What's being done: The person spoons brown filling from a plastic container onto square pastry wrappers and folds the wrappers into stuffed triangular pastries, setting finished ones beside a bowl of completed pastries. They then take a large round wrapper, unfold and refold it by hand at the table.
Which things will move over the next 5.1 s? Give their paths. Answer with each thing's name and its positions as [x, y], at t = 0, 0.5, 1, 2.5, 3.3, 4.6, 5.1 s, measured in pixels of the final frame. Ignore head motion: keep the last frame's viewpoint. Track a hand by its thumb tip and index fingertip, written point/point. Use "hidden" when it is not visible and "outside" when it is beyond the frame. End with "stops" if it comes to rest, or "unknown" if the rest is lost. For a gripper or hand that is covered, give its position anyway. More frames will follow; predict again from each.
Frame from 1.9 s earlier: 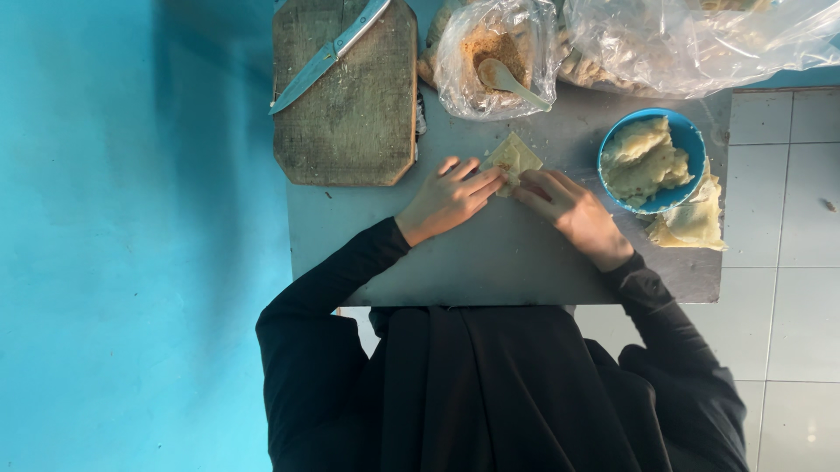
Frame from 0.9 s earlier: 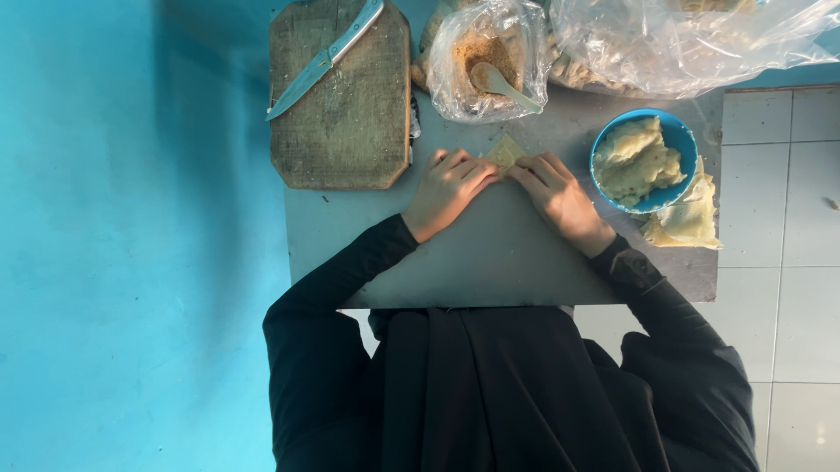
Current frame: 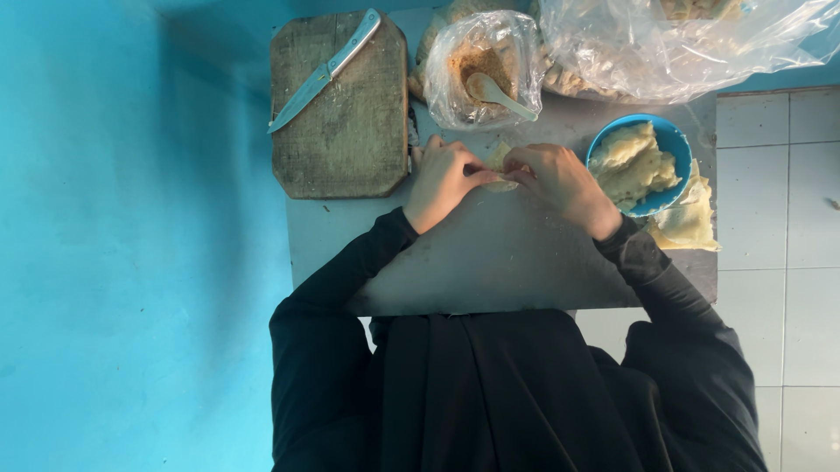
small pastry wrapper: [499, 168] [503, 164] [502, 164] [499, 151] [497, 147] outside hidden
left hand: [497, 179]/[482, 174] [491, 185]/[492, 172] [497, 173]/[490, 167] [493, 162]/[493, 152] [478, 163]/[489, 145] [489, 181]/[487, 153] [481, 188]/[478, 156]
right hand: [513, 176]/[511, 168] [516, 189]/[512, 172] [512, 172]/[513, 167] [508, 166]/[508, 155] [508, 166]/[502, 147] outside outside

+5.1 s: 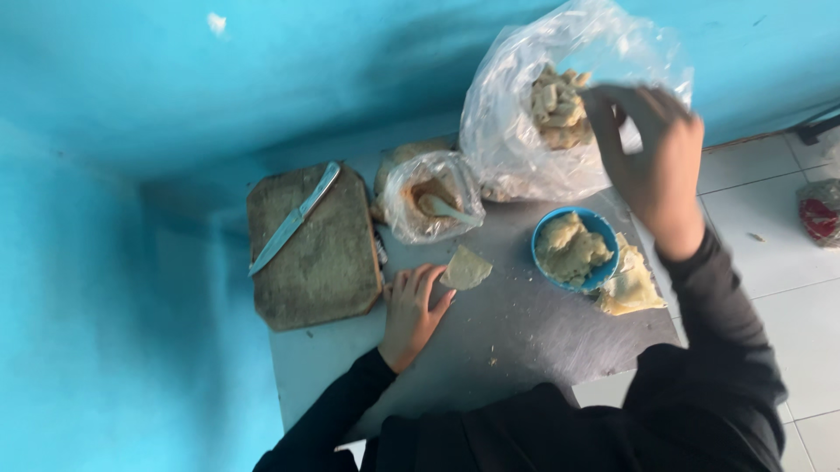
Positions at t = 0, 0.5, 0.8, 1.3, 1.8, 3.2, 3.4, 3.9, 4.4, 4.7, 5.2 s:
pale plastic spoon: [444, 210] [444, 208] [440, 195] [440, 205] [456, 210] [486, 273] [488, 275] [455, 216] [444, 213] stops
left hand: [451, 294]/[442, 267] [452, 290]/[445, 277] [452, 286]/[449, 279] [448, 285]/[455, 272] [447, 288]/[452, 279] [449, 285]/[446, 281] [449, 285]/[446, 279] [451, 284]/[450, 275] [455, 282]/[455, 269] [452, 293]/[459, 275] [449, 297]/[458, 279]
right hand: [601, 117]/[595, 115] [464, 224]/[474, 203] [465, 213]/[457, 197] [466, 210]/[461, 201] [496, 215]/[488, 210] [515, 295]/[512, 280] [518, 286]/[516, 277] [478, 230]/[476, 214] [497, 277]/[491, 263] [487, 277]/[490, 263] [478, 279]/[475, 268]

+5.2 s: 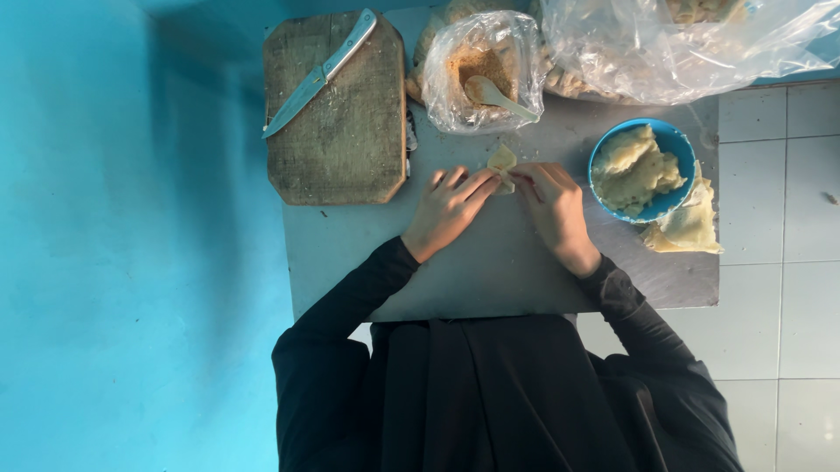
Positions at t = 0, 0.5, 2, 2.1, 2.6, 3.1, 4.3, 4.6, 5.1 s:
small pastry wrapper: [503, 169] [503, 168] [502, 159] [500, 156] [503, 158] [501, 163] [502, 156] [501, 151] [500, 146]
left hand: [480, 197]/[493, 178] [478, 197]/[494, 176] [493, 179]/[491, 168] [494, 178]/[492, 166] [498, 164]/[484, 162] [497, 176]/[492, 164] [495, 164]/[492, 151] [499, 157]/[496, 144] [496, 155]/[496, 143]
right hand: [516, 182]/[516, 169] [523, 200]/[515, 180] [511, 183]/[510, 167] [509, 178]/[509, 164] [518, 165]/[515, 158] [517, 173]/[514, 160] [514, 169]/[510, 150] [513, 159]/[507, 143] [517, 164]/[506, 140]

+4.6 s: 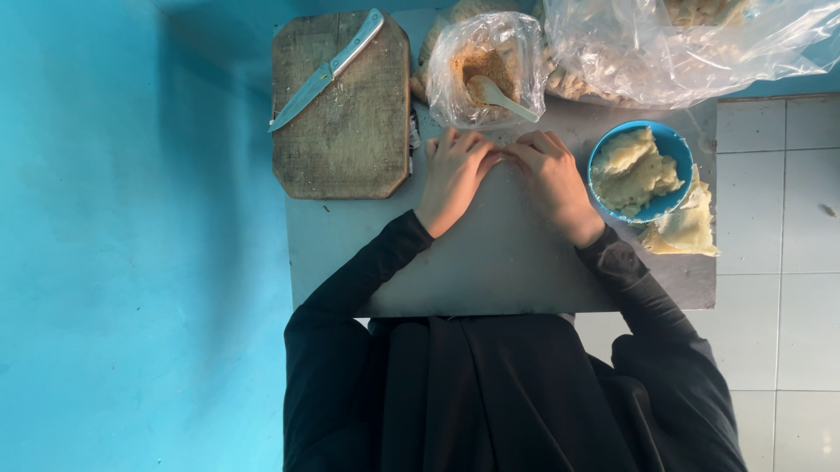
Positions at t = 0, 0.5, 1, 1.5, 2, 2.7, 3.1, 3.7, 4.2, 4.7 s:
small pastry wrapper: [500, 152] [499, 148] [497, 145] [507, 135] [501, 174] hidden hidden hidden hidden hidden
wooden cutting board: [341, 106] [341, 106] [341, 106] [341, 106] [341, 106] [341, 106] [335, 110] [301, 190] [451, 246] [488, 228]
kitchen knife: [327, 71] [327, 71] [327, 71] [327, 71] [327, 71] [327, 71] [327, 71] [312, 146] [454, 231] [489, 210]
left hand: [498, 158]/[496, 146] [496, 156]/[495, 144] [478, 175]/[485, 157] [473, 197]/[480, 184] [470, 216]/[470, 195] [385, 185]/[375, 166] [388, 180]/[387, 161] [307, 267]/[300, 245] [379, 299]/[391, 267] [406, 245]/[411, 254]
right hand: [512, 161]/[506, 145] [516, 166]/[505, 141] [523, 169]/[502, 136] [518, 145]/[514, 128] [517, 183]/[520, 166] outside [447, 88]/[402, 45] [352, 157]/[347, 127] [490, 255]/[497, 238] [516, 236]/[523, 218]

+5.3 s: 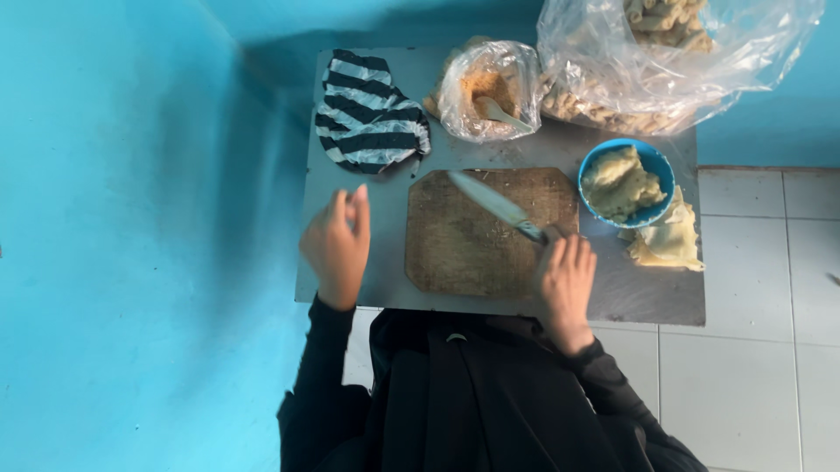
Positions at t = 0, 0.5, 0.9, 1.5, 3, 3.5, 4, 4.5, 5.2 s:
kitchen knife: [513, 216] [536, 203] stops
black and white striped plastic bag: [367, 115] [380, 108] [380, 120] [363, 120] [327, 90] [281, 73] [322, 82] [341, 142] [372, 80]
left hand: [361, 193]/[354, 212] [364, 103]/[348, 101] [348, 104]/[341, 100] [299, 94]/[304, 94] [270, 26]/[261, 10] [191, 52]/[164, 24] [185, 88]/[198, 87] [252, 173]/[234, 144] [317, 94]/[316, 96]
right hand: [558, 254]/[565, 234] [549, 237]/[568, 220] [491, 175]/[490, 138] [404, 108]/[391, 98] [299, 19]/outside [333, 130]/[347, 103] [391, 91]/[396, 72] [418, 149]/[406, 148] [377, 82]/[369, 75]

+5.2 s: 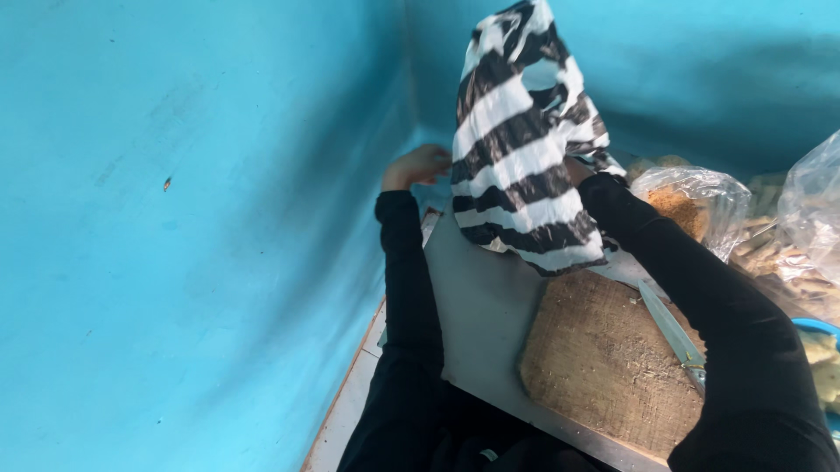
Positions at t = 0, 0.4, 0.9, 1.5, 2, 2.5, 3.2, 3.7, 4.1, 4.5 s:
black and white striped plastic bag: [525, 157] [536, 187] [569, 235] [575, 224] [584, 221] [561, 214] [531, 196] [482, 171] [550, 183] [548, 171]
large round pastry wrapper stack: hidden hidden hidden hidden hidden hidden [492, 257] [610, 229] [801, 194] [754, 234]
left hand: [471, 150]/[463, 150] [493, 152]/[487, 135] [507, 126]/[510, 138] [504, 125]/[492, 133] [510, 129]/[496, 136] [518, 113]/[504, 119] [489, 95]/[491, 103] [367, 86]/[358, 84] [497, 125]/[496, 88] [551, 211]/[573, 172]
right hand: [527, 161]/[516, 151] [543, 183]/[533, 173] [571, 203]/[562, 192] [582, 225]/[572, 212] [579, 220]/[571, 208] [569, 216]/[560, 203] [561, 262]/[542, 242] [668, 247]/[674, 223] [839, 202]/outside [793, 240]/[803, 207]

